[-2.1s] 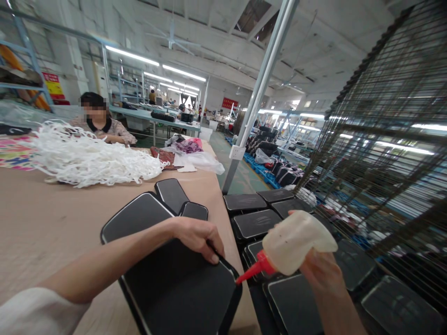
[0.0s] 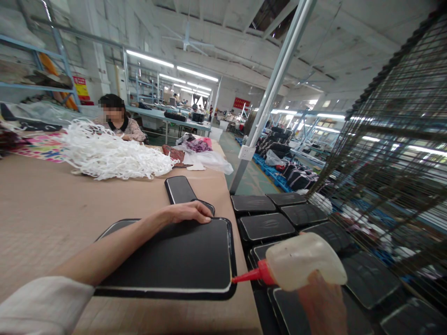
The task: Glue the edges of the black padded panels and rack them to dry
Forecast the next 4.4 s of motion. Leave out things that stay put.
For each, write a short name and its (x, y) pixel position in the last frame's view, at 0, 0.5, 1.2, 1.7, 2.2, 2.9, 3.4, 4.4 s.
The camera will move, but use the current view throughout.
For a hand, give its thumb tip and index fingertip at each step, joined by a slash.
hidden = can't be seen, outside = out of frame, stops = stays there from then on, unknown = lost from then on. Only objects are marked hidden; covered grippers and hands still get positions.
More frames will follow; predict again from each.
black padded panel: (171, 258) (169, 257) (175, 266) (180, 265) (176, 268) (183, 269) (190, 267) (192, 260)
glue bottle with red nozzle: (301, 262) (310, 271) (310, 265) (296, 252) (287, 248) (284, 255) (284, 260) (277, 267)
left hand: (212, 224)/(212, 229) (208, 215)/(210, 219) (211, 209)/(211, 211) (211, 207)/(207, 210) (208, 208)/(203, 212) (209, 210)/(206, 213) (206, 208)/(207, 211) (199, 208)/(201, 211)
right hand: (302, 272)/(311, 270) (313, 277)/(317, 263) (313, 268)/(329, 262) (302, 253)/(317, 244) (294, 248)/(301, 236) (289, 254)/(297, 243) (286, 266)/(301, 253) (268, 286)/(281, 266)

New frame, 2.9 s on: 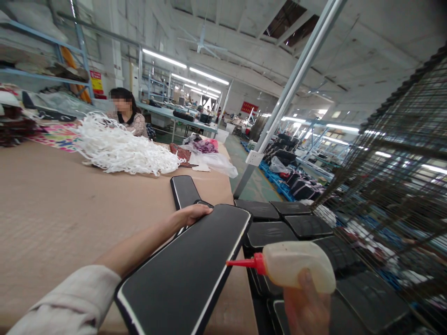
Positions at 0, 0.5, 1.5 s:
black padded panel: (187, 270) (193, 268) (195, 261)
glue bottle with red nozzle: (295, 266) (294, 271) (288, 279)
left hand: (216, 212)/(213, 215) (213, 210)/(213, 213) (205, 209)/(207, 212)
right hand: (302, 267)/(308, 255) (297, 278)/(311, 266) (279, 298)/(291, 277)

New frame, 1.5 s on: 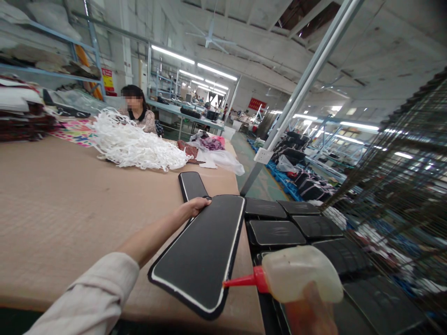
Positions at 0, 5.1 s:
black padded panel: (203, 253) (404, 276)
glue bottle with red nozzle: (298, 275) (386, 310)
left hand: (213, 204)/(215, 208) (404, 256)/(394, 247)
right hand: (290, 293)/(302, 274) (401, 333)/(373, 294)

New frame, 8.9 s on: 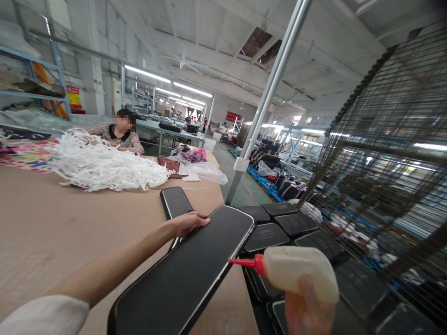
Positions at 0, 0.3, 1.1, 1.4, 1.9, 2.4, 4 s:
black padded panel: (186, 274) (190, 272) (198, 261) (198, 253) (210, 242) (207, 245) (343, 324)
glue bottle with red nozzle: (298, 272) (291, 273) (270, 287) (279, 255) (276, 251) (274, 248) hidden
left hand: (213, 223)/(217, 224) (214, 219)/(215, 221) (211, 209)/(210, 212) (212, 209)/(210, 210) (212, 215)/(223, 210) (218, 210)/(228, 205) (348, 280)/(352, 273)
right hand: (299, 274)/(309, 265) (284, 281)/(297, 263) (275, 289)/(275, 277) (284, 258)/(287, 249) unknown

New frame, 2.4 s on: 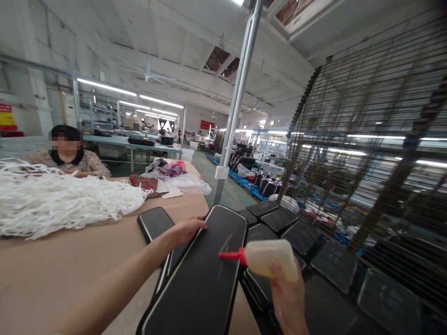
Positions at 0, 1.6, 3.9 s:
black padded panel: (201, 274) (340, 315) hidden
left hand: (207, 231)/(216, 221) (334, 269)/(335, 261) (188, 249)/(182, 233)

